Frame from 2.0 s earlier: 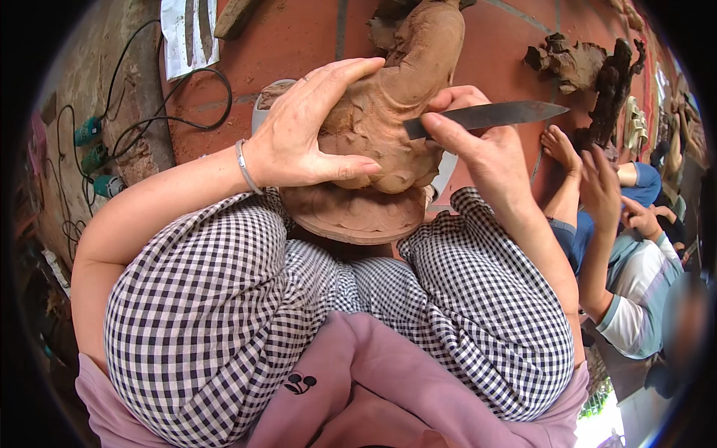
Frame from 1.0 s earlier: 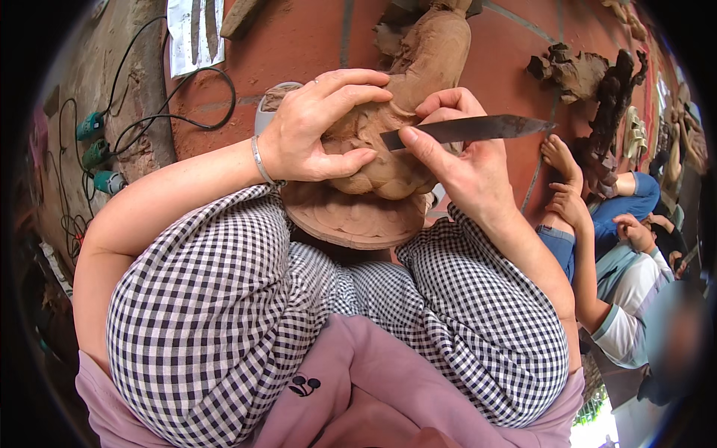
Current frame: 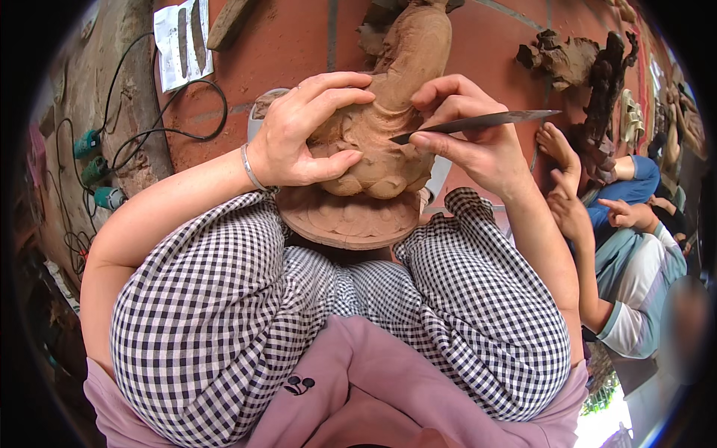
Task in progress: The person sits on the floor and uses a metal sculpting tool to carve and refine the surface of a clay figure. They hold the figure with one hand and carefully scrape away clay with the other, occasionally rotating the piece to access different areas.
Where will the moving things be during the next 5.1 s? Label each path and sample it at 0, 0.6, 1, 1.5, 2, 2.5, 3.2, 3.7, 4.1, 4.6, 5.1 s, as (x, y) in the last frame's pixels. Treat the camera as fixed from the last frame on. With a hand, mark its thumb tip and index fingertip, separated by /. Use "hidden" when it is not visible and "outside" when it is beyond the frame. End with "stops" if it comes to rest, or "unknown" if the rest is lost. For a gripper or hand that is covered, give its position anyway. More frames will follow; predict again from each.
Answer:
carved brown seated figure: (379, 123) (394, 127) (393, 125) (389, 126) (388, 127) (386, 128) (405, 123) (393, 133) (386, 134) (387, 132) (380, 126)
pointed flat metal blade: (476, 122) (487, 91) (476, 95) (478, 95) (479, 97) (472, 108) (524, 96) (443, 114) (444, 100) (449, 91) (440, 100)
right hand: (416, 138)/(424, 126) (425, 128)/(421, 116) (426, 132)/(423, 120) (429, 133)/(427, 119) (424, 135)/(425, 120) (421, 139)/(418, 122) (476, 90)/(473, 85) (409, 141)/(412, 125) (405, 132)/(403, 114) (406, 132)/(401, 113) (398, 138)/(393, 112)

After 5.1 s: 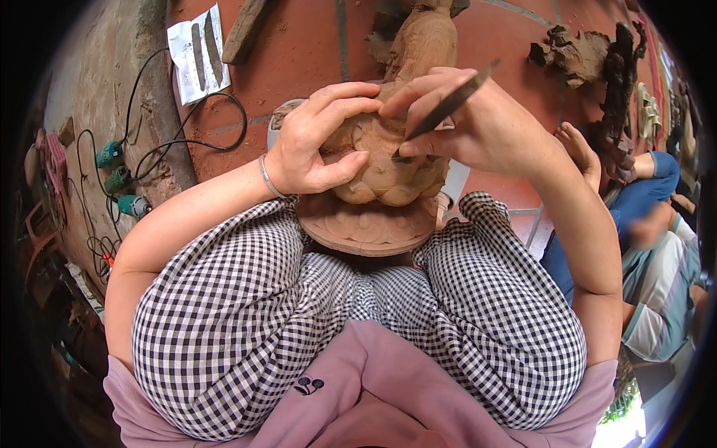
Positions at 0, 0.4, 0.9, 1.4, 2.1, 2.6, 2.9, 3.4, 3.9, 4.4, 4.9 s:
carved brown seated figure: (387, 137) (380, 136) (392, 136) (419, 127) (419, 128) (394, 149) (396, 143) (286, 131) stops
pointed flat metal blade: (448, 106) (438, 87) (493, 77) (517, 114) (469, 169) (481, 211) (486, 233) (447, 131) (201, 37) (204, 54) (204, 54)
left hand: (361, 154)/(376, 104) (360, 155)/(374, 102) (347, 136)/(373, 102) (354, 155)/(369, 137) (356, 118)/(365, 80) (336, 155)/(343, 100) (372, 164)/(339, 102) (436, 125)/(437, 115) (211, 44)/(211, 47) (207, 66)/(207, 67) (203, 74)/(201, 73)
right hand: (409, 146)/(403, 121) (403, 138)/(401, 116) (434, 96)/(431, 93) (468, 121)/(467, 129) (420, 176)/(423, 164) (447, 218)/(444, 206) (448, 228)/(452, 224) (415, 180)/(416, 186) (413, 180)/(408, 183) stops

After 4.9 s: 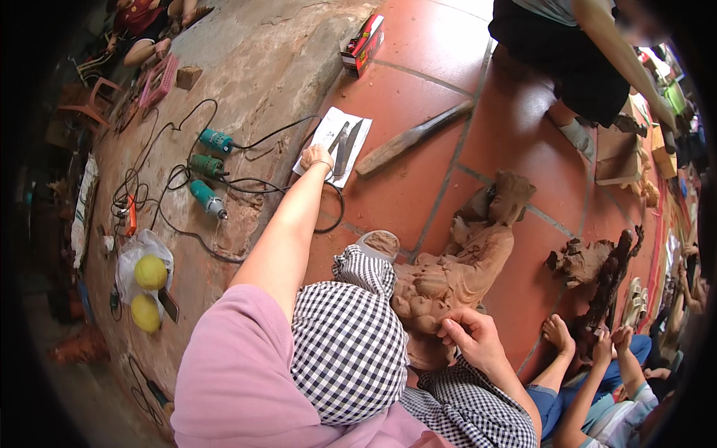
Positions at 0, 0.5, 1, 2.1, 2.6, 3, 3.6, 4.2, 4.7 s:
carved brown seated figure: (457, 271) (457, 271) (457, 271) (457, 271) (455, 290) stops
curved round-ended metal scraper: hidden hidden (329, 140) (548, 294) (519, 325) (516, 323) (509, 332) (514, 330) (517, 332)
left hand: (321, 155)/(319, 153) (320, 153)/(318, 149) (319, 148)/(319, 147) (497, 296)/(501, 290) (404, 373)/(426, 374) (409, 370)/(429, 368) stops
right hand: (444, 323)/(439, 322) (443, 324)/(439, 323) (444, 325)/(440, 324) (497, 303)/(507, 281) (492, 311)/(494, 304) (477, 310)/(480, 303) (469, 313)/(473, 307) stops

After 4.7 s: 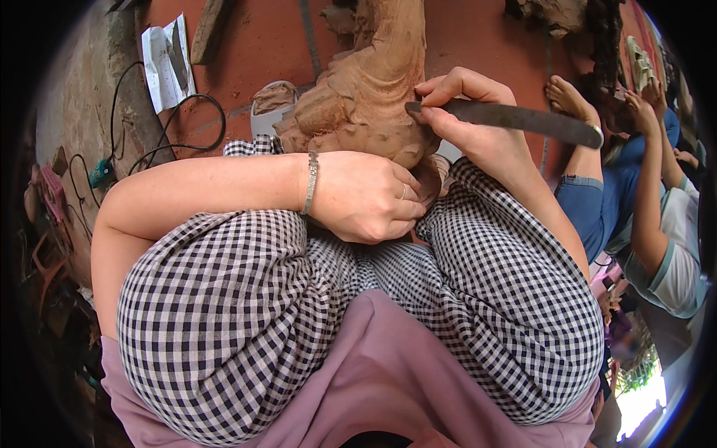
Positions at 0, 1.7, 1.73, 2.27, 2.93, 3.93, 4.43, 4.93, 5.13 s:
carved brown seated figure: (367, 101) (365, 99) (365, 99) (364, 97) (371, 86) (370, 97) stops
curved round-ended metal scraper: (507, 116) (508, 95) (503, 98) (553, 121) (487, 101) (486, 126) (495, 131) (495, 120) (488, 119)
left hand: (384, 230)/(408, 216) (382, 231)/(405, 216) (381, 231)/(404, 216) (382, 224)/(401, 213) (402, 213)/(402, 203) (403, 227)/(400, 214) (405, 224)/(401, 213) (395, 220)/(402, 208) (402, 220)/(399, 209)
right hand: (420, 111)/(420, 103) (424, 85)/(423, 83) (424, 85)/(422, 83) (460, 91)/(473, 101) (409, 85)/(415, 85) (415, 96)/(415, 96) (416, 93)/(417, 93) (420, 94)/(421, 91) (415, 90)/(418, 88)

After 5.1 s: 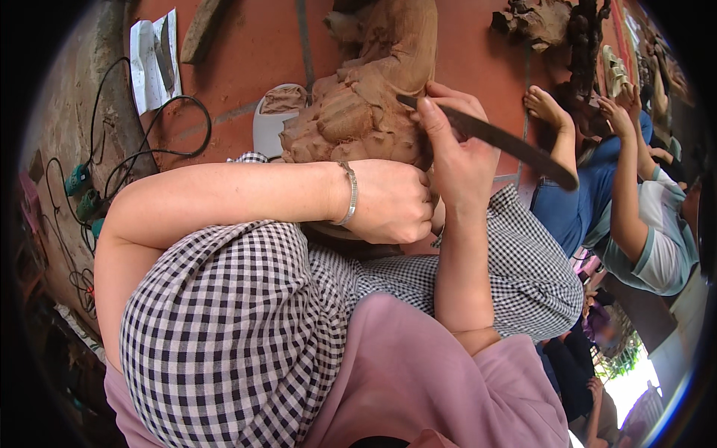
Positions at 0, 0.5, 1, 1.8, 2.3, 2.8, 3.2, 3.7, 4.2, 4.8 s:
curved round-ended metal scraper: (493, 134) (505, 135) (511, 158) (453, 183) (464, 161) (441, 175) (441, 188) (493, 151) (493, 130) (512, 121)
left hand: (404, 229)/(400, 219) (396, 230)/(401, 218) (395, 226)/(409, 217) (381, 225)/(391, 216) (386, 225)/(399, 215) (382, 223)/(390, 217) (378, 226)/(384, 216) (389, 227)/(413, 213) stops
right hand: (427, 103)/(427, 101) (430, 106)/(428, 101) (453, 104)/(466, 101) (422, 124)/(431, 110) (432, 102)/(438, 93) (425, 109)/(431, 102) (423, 112)/(427, 103) (453, 96)/(449, 89) (420, 97)/(427, 90) (434, 91)/(432, 86)

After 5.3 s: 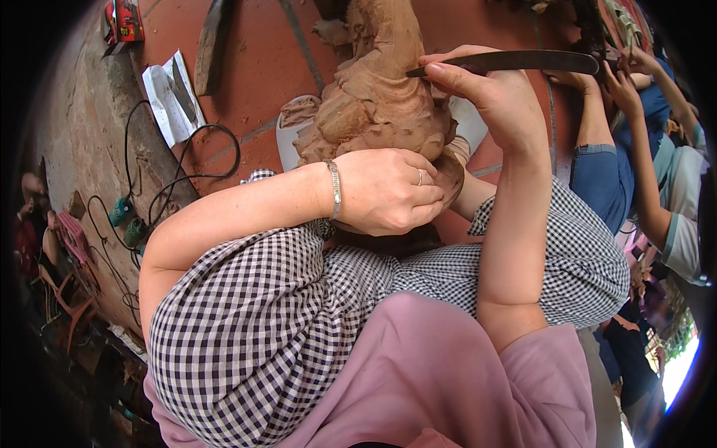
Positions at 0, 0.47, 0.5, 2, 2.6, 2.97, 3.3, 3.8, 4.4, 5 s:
carved brown seated figure: (375, 101) (377, 101) (376, 101) (374, 102) (367, 104) (354, 102) (348, 107) stops
curved round-ended metal scraper: (504, 60) (511, 71) (504, 74) (513, 79) (488, 85) (474, 85) (464, 89) (466, 88) (452, 120) (452, 120)
left hand: (415, 215)/(439, 202) (413, 215)/(436, 202) (414, 214)/(436, 202) (406, 215)/(428, 201) (374, 235)/(405, 211) (351, 238)/(398, 218) (331, 246)/(373, 223) (337, 251)/(377, 224) (339, 247)/(377, 224) (341, 243)/(374, 224)
right hand: (427, 69)/(425, 66) (423, 70)/(426, 69) (419, 73)/(424, 71) (449, 56)/(439, 59) (427, 53)/(429, 51) (410, 52)/(416, 50) (394, 66)/(398, 58) (383, 66)/(392, 52) (387, 70)/(391, 60) (382, 77)/(386, 65)

